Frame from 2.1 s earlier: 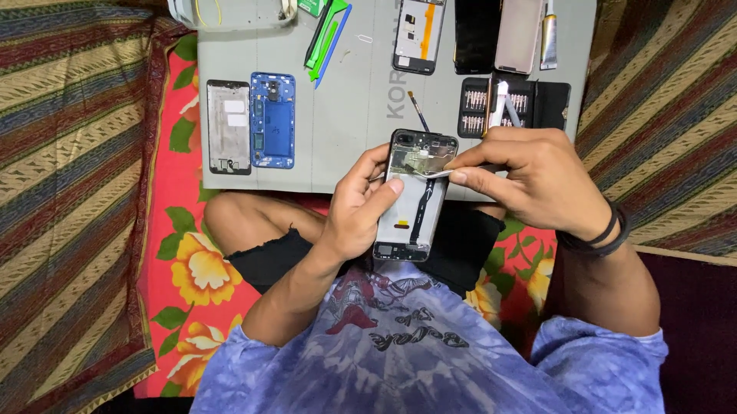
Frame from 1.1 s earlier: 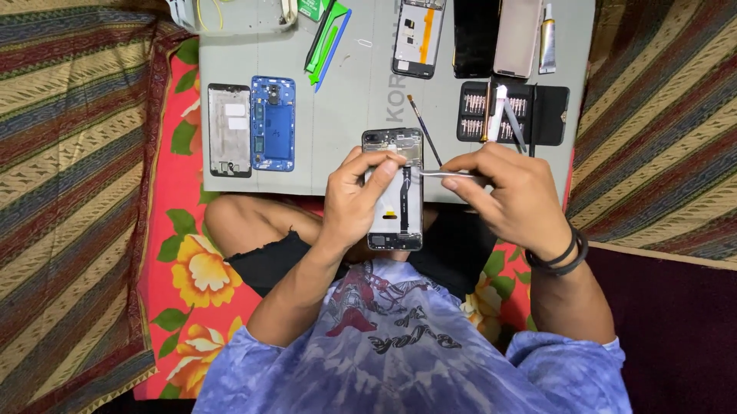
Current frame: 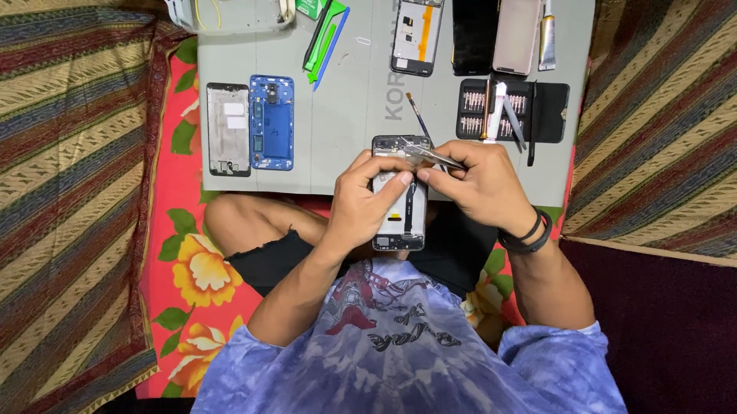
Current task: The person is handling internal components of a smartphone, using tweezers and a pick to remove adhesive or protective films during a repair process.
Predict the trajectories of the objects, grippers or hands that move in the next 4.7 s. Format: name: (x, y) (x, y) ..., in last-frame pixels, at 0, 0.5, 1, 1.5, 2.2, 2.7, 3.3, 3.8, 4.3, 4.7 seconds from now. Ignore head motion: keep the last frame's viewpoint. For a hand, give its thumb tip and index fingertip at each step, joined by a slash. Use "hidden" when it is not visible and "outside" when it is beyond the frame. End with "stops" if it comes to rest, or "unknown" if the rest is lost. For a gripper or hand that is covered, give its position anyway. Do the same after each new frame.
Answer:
opened black smartphone with exposed circuit board: (400, 193) (384, 167) (377, 125) (365, 154) (369, 185) stops
curved metal tweezers: (436, 158) (439, 135) (418, 119) (396, 139) (401, 174) (383, 197) (377, 192) (386, 177) (390, 166) (381, 162)
left hand: (408, 179)/(410, 169) (382, 154)/(365, 110) (378, 109)/(359, 82) (364, 133)/(340, 108) (370, 151)/(352, 130) (341, 173)/(329, 163) (335, 169)/(326, 161) (337, 153)/(329, 142) (347, 152)/(342, 139) (345, 160)/(344, 144)
right hand: (424, 177)/(425, 172) (426, 148)/(425, 145) (400, 123)/(400, 124) (380, 146)/(384, 145) (389, 177)/(391, 176) (372, 204)/(373, 203) (367, 197)/(371, 195) (374, 177)/(378, 174) (380, 167)/(383, 164) (373, 166)/(379, 160)

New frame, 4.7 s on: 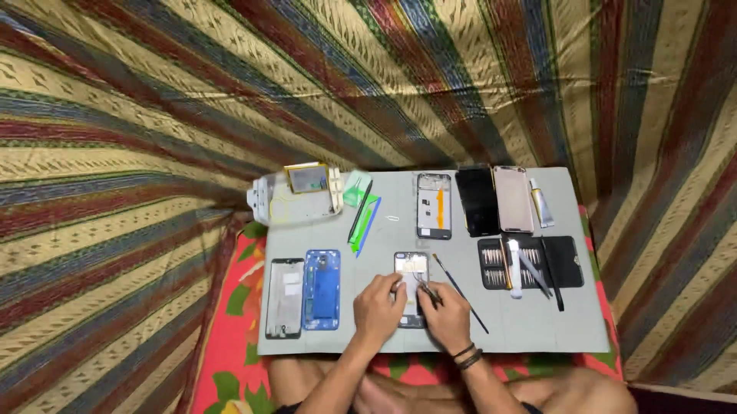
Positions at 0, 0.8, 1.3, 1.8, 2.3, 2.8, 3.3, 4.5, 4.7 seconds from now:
opened black smartphone with exposed circuit board: (411, 289) (411, 289) (411, 289) (411, 289) (411, 289) (411, 289) (418, 304) (424, 305) (435, 303)
curved metal tweezers: (427, 290) (441, 300) (445, 303) (440, 306) (451, 315) (437, 318) (439, 319) (452, 322) (456, 315)
left hand: (401, 287)/(400, 276) (420, 293)/(420, 287) (417, 299)/(418, 295) (425, 309)/(426, 306) (414, 303)/(416, 301) (421, 302)/(420, 298) (402, 291)/(399, 276) (392, 292)/(391, 279) (394, 294)/(393, 277)
right hand: (421, 293)/(425, 288) (434, 305)/(435, 300) (436, 304)/(439, 304) (431, 310)/(434, 308) (452, 314)/(443, 313) (438, 323)/(432, 320) (445, 324)/(434, 326) (455, 325)/(447, 327) (462, 319)/(454, 316)

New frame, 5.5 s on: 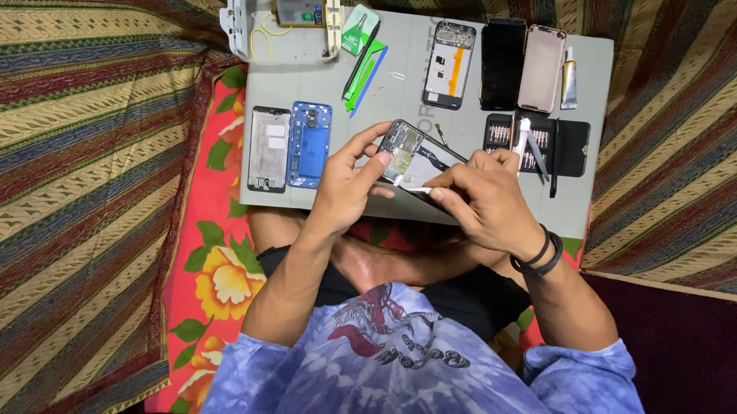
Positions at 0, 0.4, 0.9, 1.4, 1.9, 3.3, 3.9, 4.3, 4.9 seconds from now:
curved metal tweezers: (433, 190) (432, 188) (434, 185) (435, 183) (434, 184) (435, 184) (461, 167) (457, 168) (455, 171)
left hand: (385, 156)/(387, 125) (384, 156)/(387, 124) (389, 162)/(396, 139) (391, 164)/(395, 144) (391, 165)/(395, 144) (399, 180)/(392, 145) (392, 181)/(395, 149) (387, 170)/(394, 151) (384, 169)/(393, 155)
right hand: (433, 189)/(432, 185) (434, 187)/(433, 184) (437, 186)/(435, 182) (437, 184)/(437, 181) (437, 183)/(437, 182) (442, 183)/(439, 181) (449, 180)/(457, 193) (442, 180)/(452, 194) (438, 182)/(446, 200)

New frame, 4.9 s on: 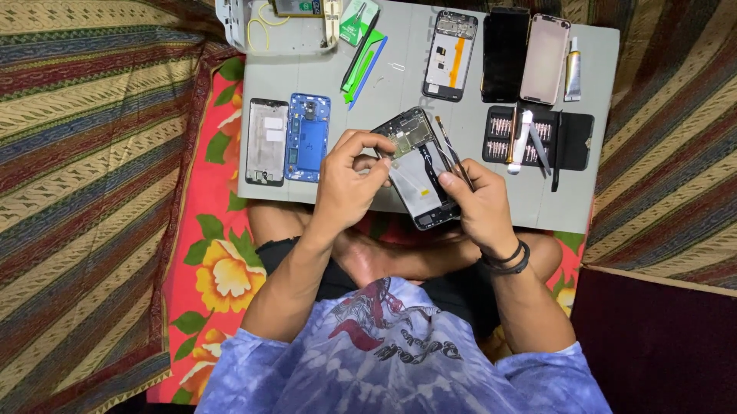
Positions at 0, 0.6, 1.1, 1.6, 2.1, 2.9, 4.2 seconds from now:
curved metal tweezers: (457, 164) (454, 163) (446, 174) (419, 168) stops
left hand: (385, 162)/(394, 148) (387, 159)/(391, 139) (386, 160)/(388, 136) (384, 165)/(387, 131) (387, 162)/(384, 125) stops
right hand: (439, 176)/(448, 193) (440, 174)/(447, 195) (449, 176)/(445, 167) (438, 177)/(435, 168) stops

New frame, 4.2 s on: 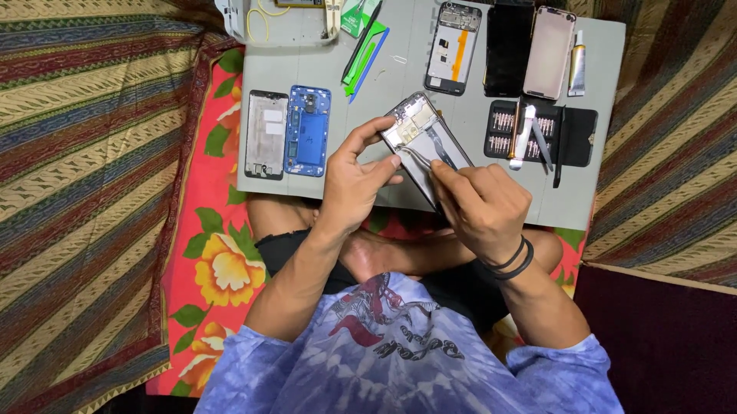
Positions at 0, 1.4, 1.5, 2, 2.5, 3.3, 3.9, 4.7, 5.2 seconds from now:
opened black smartphone with exposed circuit board: (431, 154) (430, 153) (430, 154) (423, 173) (422, 172) (422, 171) (421, 167) stops
curved metal tweezers: (423, 161) (421, 164) (422, 164) (428, 163) (429, 162) (441, 132) (414, 123) stops
left hand: (396, 158)/(389, 119) (393, 157)/(389, 119) (393, 157)/(389, 120) (396, 158)/(395, 142) stops
right hand: (439, 169)/(438, 164) (440, 174)/(436, 168) (439, 174)/(438, 168) (446, 171)/(441, 162) (445, 168)/(441, 161) (447, 154)/(433, 148) (402, 148)/(412, 148) (405, 148)/(416, 146) (413, 147)/(417, 145)

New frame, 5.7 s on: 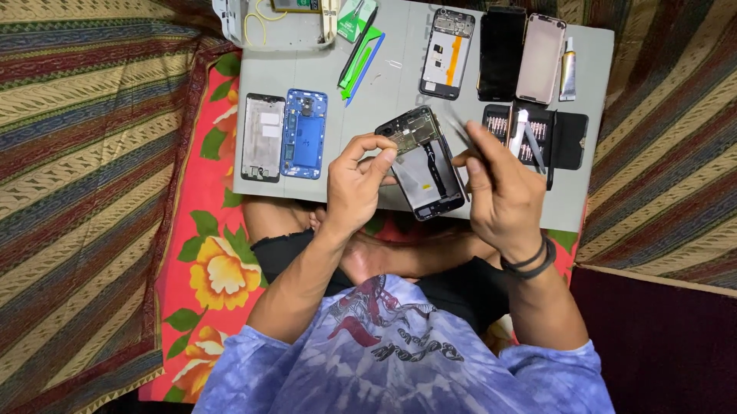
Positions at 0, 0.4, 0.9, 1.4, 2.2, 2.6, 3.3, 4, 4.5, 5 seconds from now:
curved metal tweezers: (463, 131) (437, 156) (438, 160) (453, 164) (431, 158) (430, 159) (424, 163) (421, 165) stops
left hand: (392, 151)/(392, 146) (392, 152)/(393, 146) (389, 149)/(389, 144) (386, 149)/(387, 143) (387, 152)/(389, 147) (389, 151)/(389, 146) (385, 160)/(393, 142) stops
right hand: (477, 155)/(465, 123) (459, 166)/(450, 156) (448, 166)/(445, 155) (454, 175)/(454, 155) (452, 165)/(441, 157) (451, 164)/(441, 159) (442, 164)/(432, 160) (439, 165)/(429, 161) stops

